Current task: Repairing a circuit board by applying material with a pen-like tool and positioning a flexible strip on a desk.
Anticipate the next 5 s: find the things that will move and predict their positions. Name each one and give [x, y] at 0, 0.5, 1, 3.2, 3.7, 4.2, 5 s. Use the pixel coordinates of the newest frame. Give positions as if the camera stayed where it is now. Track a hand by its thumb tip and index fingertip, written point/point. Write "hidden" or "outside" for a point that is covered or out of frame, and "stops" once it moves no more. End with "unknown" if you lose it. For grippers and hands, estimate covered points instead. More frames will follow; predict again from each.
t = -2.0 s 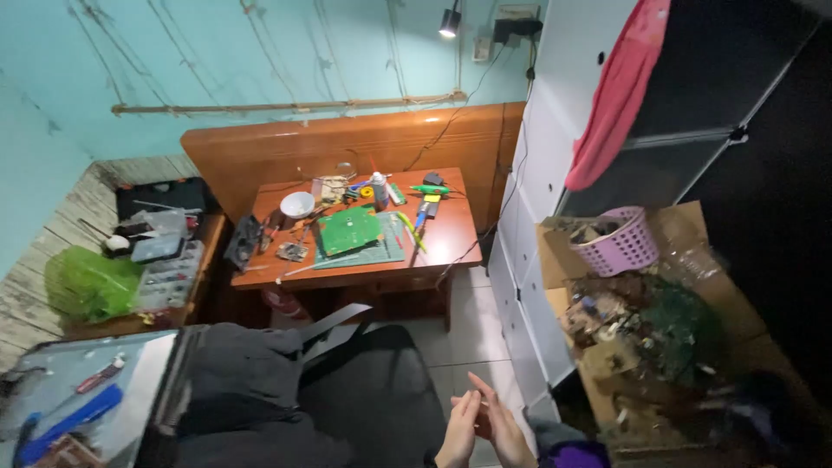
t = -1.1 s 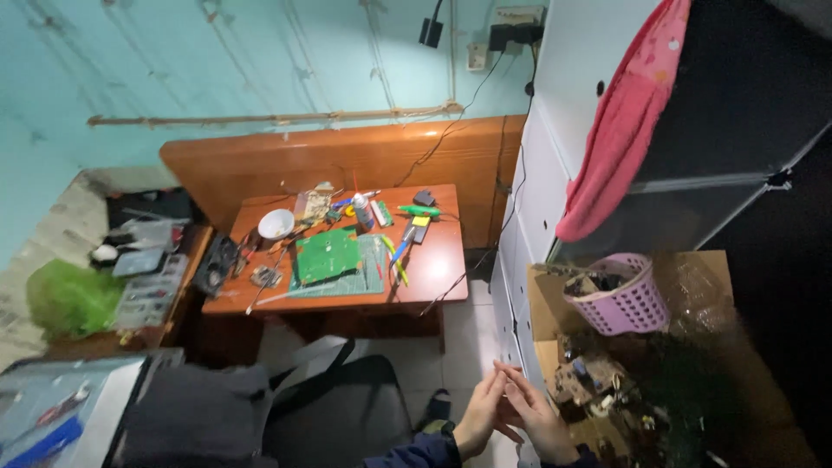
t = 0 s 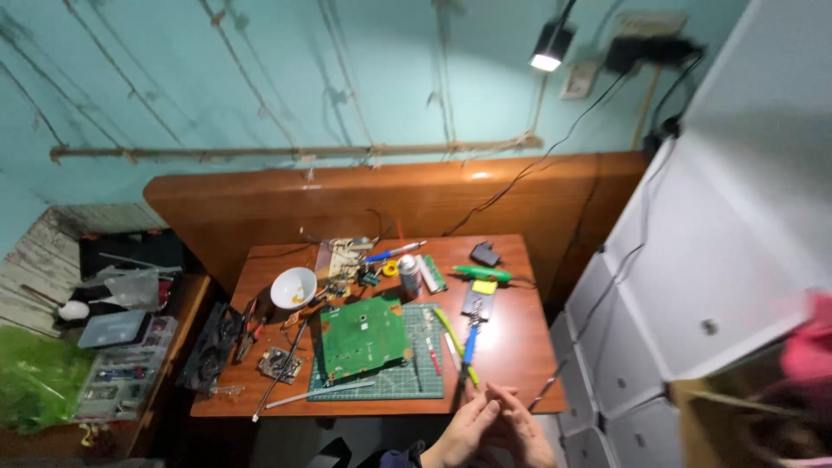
left hand: [497, 404]/[514, 392] [377, 451]/[403, 430] [374, 446]/[392, 430] unknown
right hand: [512, 409]/[491, 387] [387, 456]/[381, 426] [385, 449]/[381, 423] unknown

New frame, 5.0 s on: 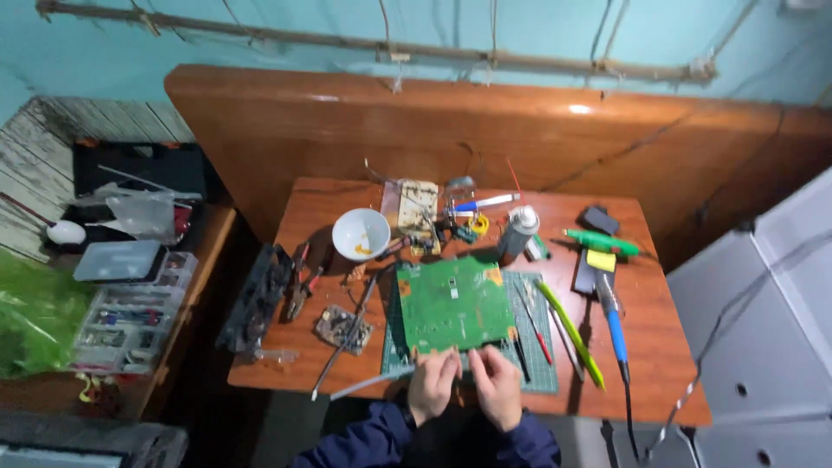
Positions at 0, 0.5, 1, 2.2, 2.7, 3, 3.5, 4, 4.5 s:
left hand: [454, 351]/[456, 374] [449, 348]/[452, 373] [453, 347]/[456, 370] [448, 340]/[457, 364] [447, 345]/[456, 373] [447, 347]/[457, 373] [432, 349]/[446, 372] [443, 365]/[439, 367] [441, 362]/[444, 360]
right hand: [472, 352]/[478, 370] [472, 350]/[475, 368] [471, 353]/[477, 371] [470, 353]/[476, 370] [473, 351]/[472, 366] [472, 354]/[471, 367] [514, 367]/[505, 400] [519, 349]/[527, 343] [490, 363]/[491, 348]

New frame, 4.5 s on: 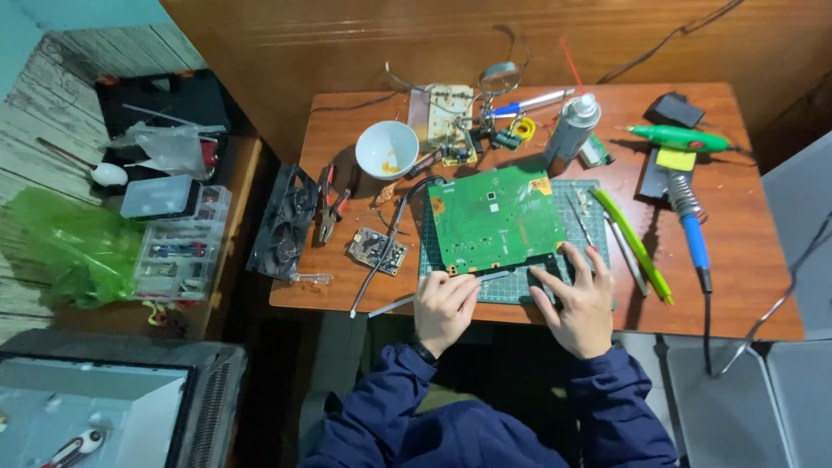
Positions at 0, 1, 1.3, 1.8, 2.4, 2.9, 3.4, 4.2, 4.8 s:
right hand: [532, 286]/[533, 270] [543, 282]/[541, 272] [554, 279]/[554, 272] [539, 288]/[538, 274] [569, 283]/[565, 273] [567, 265]/[578, 246] [573, 263]/[579, 247] [607, 274]/[616, 263] [612, 260]/[620, 258]

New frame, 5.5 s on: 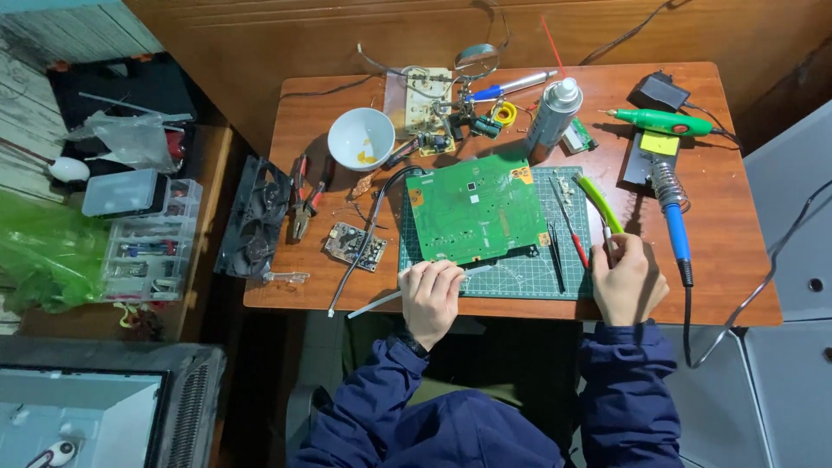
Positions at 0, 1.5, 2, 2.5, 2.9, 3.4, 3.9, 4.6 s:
flat gray flexible strip: [400, 295] [400, 292] [405, 290] [410, 292] [408, 294] [407, 291] [409, 294] [418, 297]
silver pen-like tool: [610, 248] [516, 283] [561, 312] [561, 309] [554, 306] [557, 307] [568, 319] [542, 321]
left hand: [465, 275]/[461, 272] [464, 275]/[466, 271] [462, 275]/[479, 268] [480, 278]/[481, 275] [479, 277]/[476, 280] [468, 279]/[478, 280] [475, 281]/[481, 280] [481, 278]/[492, 274]
right hand: [598, 247]/[614, 241] [537, 272]/[537, 254] [551, 272]/[545, 266] [546, 268]/[545, 275] [537, 272]/[543, 275] [540, 269]/[545, 273] [549, 271]/[551, 280] [515, 282]/[521, 296]

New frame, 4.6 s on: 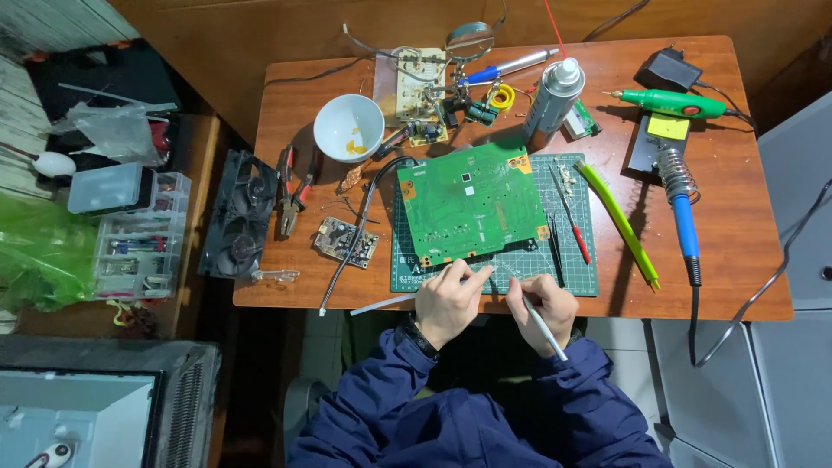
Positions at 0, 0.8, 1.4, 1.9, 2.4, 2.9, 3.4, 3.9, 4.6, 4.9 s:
silver pen-like tool: [541, 322] [535, 325] hidden hidden [553, 297] [546, 312] [542, 316] [526, 318] stops
left hand: [478, 275]/[489, 272] [481, 281]/[492, 277] [488, 266]/[481, 281] [484, 264]/[492, 263] [483, 263]/[489, 253] [486, 266]/[489, 263] [485, 264]/[488, 268] stops
right hand: [513, 279]/[520, 294] [510, 280]/[520, 304] [527, 284]/[530, 297] [527, 277]/[528, 287] [519, 264]/[525, 276] [513, 266]/[522, 284] [515, 266]/[526, 295] [505, 271]/[514, 292] stops

